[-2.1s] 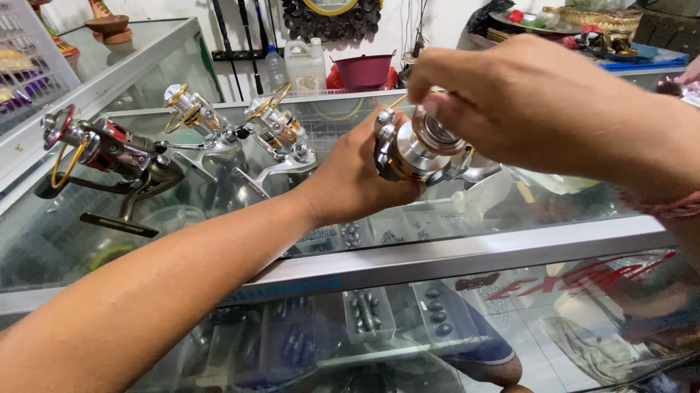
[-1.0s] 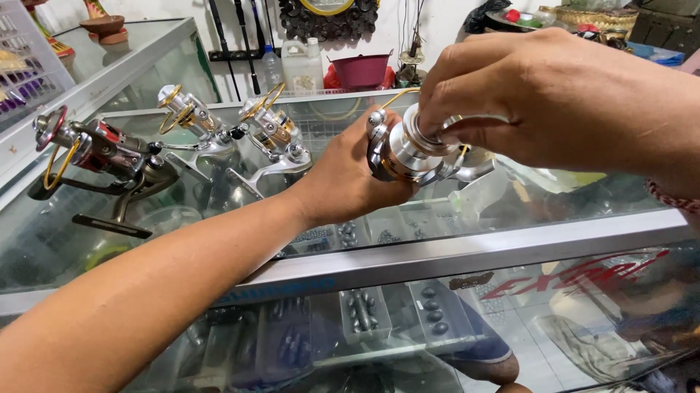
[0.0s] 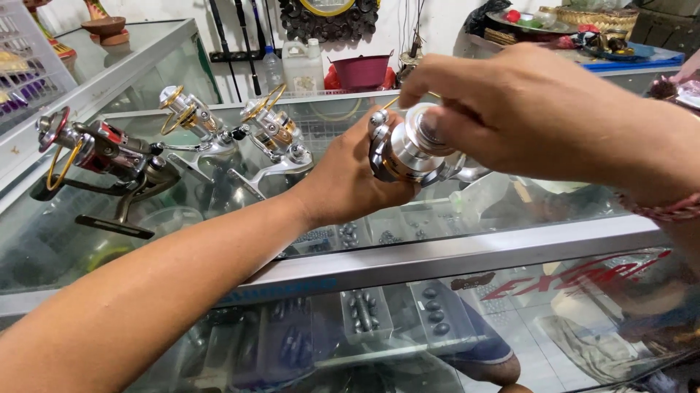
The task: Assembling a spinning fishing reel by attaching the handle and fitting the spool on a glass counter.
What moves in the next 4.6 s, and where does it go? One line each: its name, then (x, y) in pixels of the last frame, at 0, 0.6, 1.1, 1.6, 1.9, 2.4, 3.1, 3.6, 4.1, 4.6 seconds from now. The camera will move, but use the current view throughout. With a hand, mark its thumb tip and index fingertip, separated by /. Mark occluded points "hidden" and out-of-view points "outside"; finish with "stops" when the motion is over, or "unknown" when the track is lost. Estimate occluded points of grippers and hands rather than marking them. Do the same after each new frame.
silver and gold spinning reel: (413, 148) (411, 150) (413, 151) (415, 151) (411, 152) (413, 154) (414, 150) (412, 126) (447, 146) (488, 118)
left hand: (416, 191)/(413, 131) (415, 188)/(408, 136) (413, 192)/(404, 147) (415, 189)/(404, 149) (412, 189)/(412, 134) (409, 193)/(403, 150) (413, 191)/(406, 147) (414, 186)/(408, 105) (427, 208)/(460, 132) (394, 168)/(386, 151)
right hand: (436, 119)/(409, 98) (429, 113)/(414, 103) (455, 134)/(429, 137) (478, 127)/(427, 142) (429, 133)/(398, 108) (452, 133)/(429, 140) (460, 130)/(428, 137) (523, 101)/(513, 75) (524, 233)/(563, 262) (566, 165)/(577, 219)

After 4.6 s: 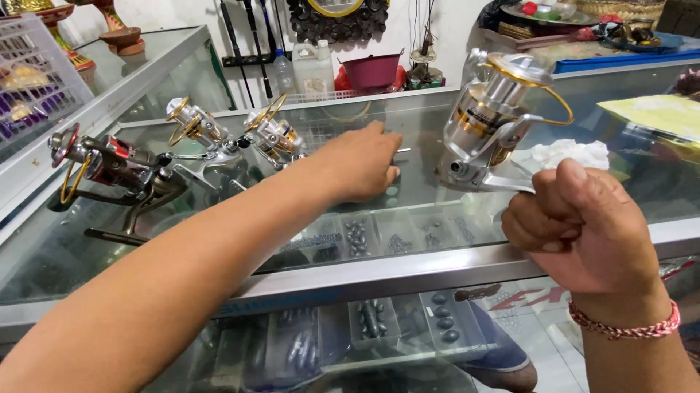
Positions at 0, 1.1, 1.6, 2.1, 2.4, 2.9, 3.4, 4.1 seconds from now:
reel crank handle with black knob: (396, 153) (390, 225) (392, 227) (394, 226) (399, 224) (400, 239) (401, 219) (397, 264)
left hand: (397, 171)/(390, 153) (420, 184)/(429, 162) (422, 182)/(429, 164) (425, 181)/(433, 163) (424, 185)/(430, 172) (432, 187)/(438, 165) (423, 185)/(433, 179) (421, 193)/(419, 190)
right hand: (569, 169)/(582, 225) (560, 164)/(574, 221) (555, 169)/(570, 222) (551, 172)/(568, 224) (537, 186)/(558, 230) (545, 180)/(563, 228) (533, 201)/(559, 243) (564, 168)/(578, 222)

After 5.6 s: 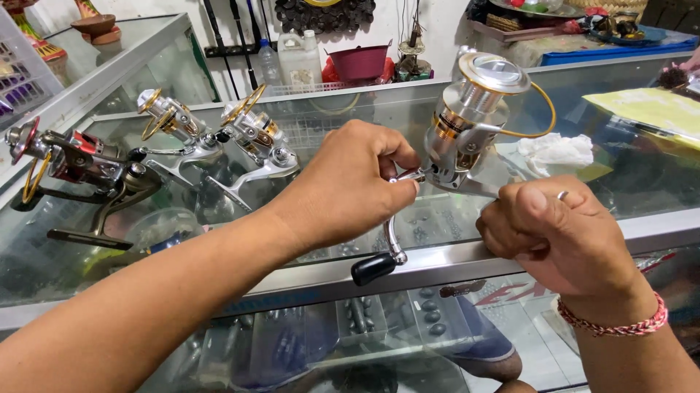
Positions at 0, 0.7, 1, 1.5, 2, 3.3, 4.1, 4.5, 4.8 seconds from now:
silver and gold spinning reel: (468, 122) (403, 116) (396, 123) (407, 139) (403, 136) (401, 140) stops
reel crank handle with black knob: (389, 227) (367, 201) (356, 204) (355, 210) stops
left hand: (410, 185)/(418, 174) (429, 158)/(396, 94) (412, 143)/(394, 102) (421, 172)/(405, 116) (414, 184)/(412, 123) (403, 178)/(406, 140) (405, 172)/(409, 132) (402, 177)/(402, 146) (400, 179)/(404, 144)
right hand: (528, 195)/(550, 237) (408, 201)/(451, 232) (410, 247)/(399, 217) (508, 153)/(521, 156) (456, 158)/(459, 154) (435, 178)/(429, 154) (436, 179)/(425, 158) (440, 184)/(428, 173) (431, 175)/(438, 187)

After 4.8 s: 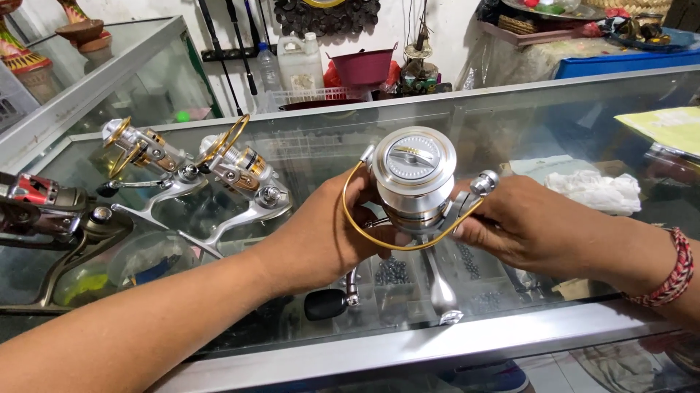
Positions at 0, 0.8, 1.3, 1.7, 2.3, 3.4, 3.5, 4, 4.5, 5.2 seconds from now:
right hand: (450, 230)/(456, 239) (456, 230)/(446, 218) (448, 238)/(435, 209) (451, 231)/(426, 217) (447, 235)/(421, 216) (465, 229)/(432, 229) (463, 235)/(450, 239) (464, 241)/(453, 244) (470, 244)/(487, 262) (459, 248)/(476, 267)

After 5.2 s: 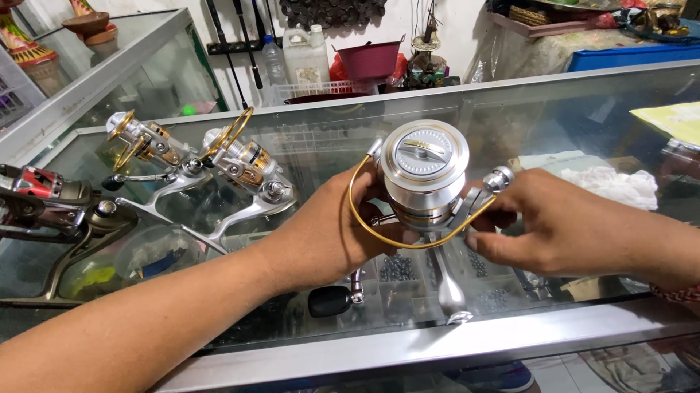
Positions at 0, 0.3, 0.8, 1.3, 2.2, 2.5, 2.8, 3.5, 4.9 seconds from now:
silver and gold spinning reel: (424, 187) (426, 186) (425, 185) (426, 186) (434, 185) (434, 186) (435, 184) stops
left hand: (422, 239)/(429, 182) (425, 243)/(431, 182) (423, 243)/(430, 182) (425, 240)/(432, 179) (404, 236)/(426, 153) (388, 237)/(393, 198) (399, 230)/(401, 201) (405, 229)/(401, 201) (409, 227)/(405, 142)
right hand: (467, 244)/(484, 264) (465, 245)/(472, 252) (465, 237)/(457, 241) (472, 235)/(451, 151) (462, 226)/(450, 135) (462, 223)/(456, 133) (468, 230)/(451, 141) (475, 228)/(461, 129) (500, 226)/(463, 123)

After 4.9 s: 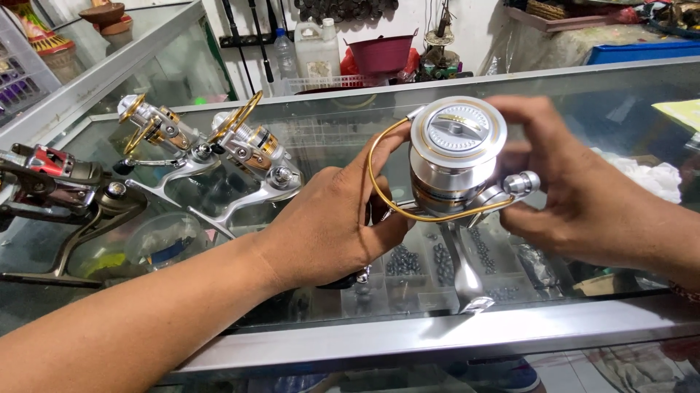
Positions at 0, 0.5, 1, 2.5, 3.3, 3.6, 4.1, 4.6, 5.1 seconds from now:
silver and gold spinning reel: (454, 169) (449, 170) (451, 171) (447, 171) (448, 170) (445, 171) stops
left hand: (421, 213)/(419, 126) (419, 219)/(420, 122) (420, 221)/(421, 124) (419, 219)/(422, 130) (419, 218)/(424, 133) (421, 217)/(422, 128) (421, 215)/(427, 136) (420, 218)/(426, 138) (416, 220)/(429, 143)
right hand: (515, 218)/(479, 110) (502, 217)/(469, 113) (503, 218)/(462, 124) (494, 213)/(488, 207) (477, 214)/(448, 193) (470, 224)/(445, 200) (475, 224)/(452, 186) (472, 221)/(452, 192) (468, 207)/(471, 220)

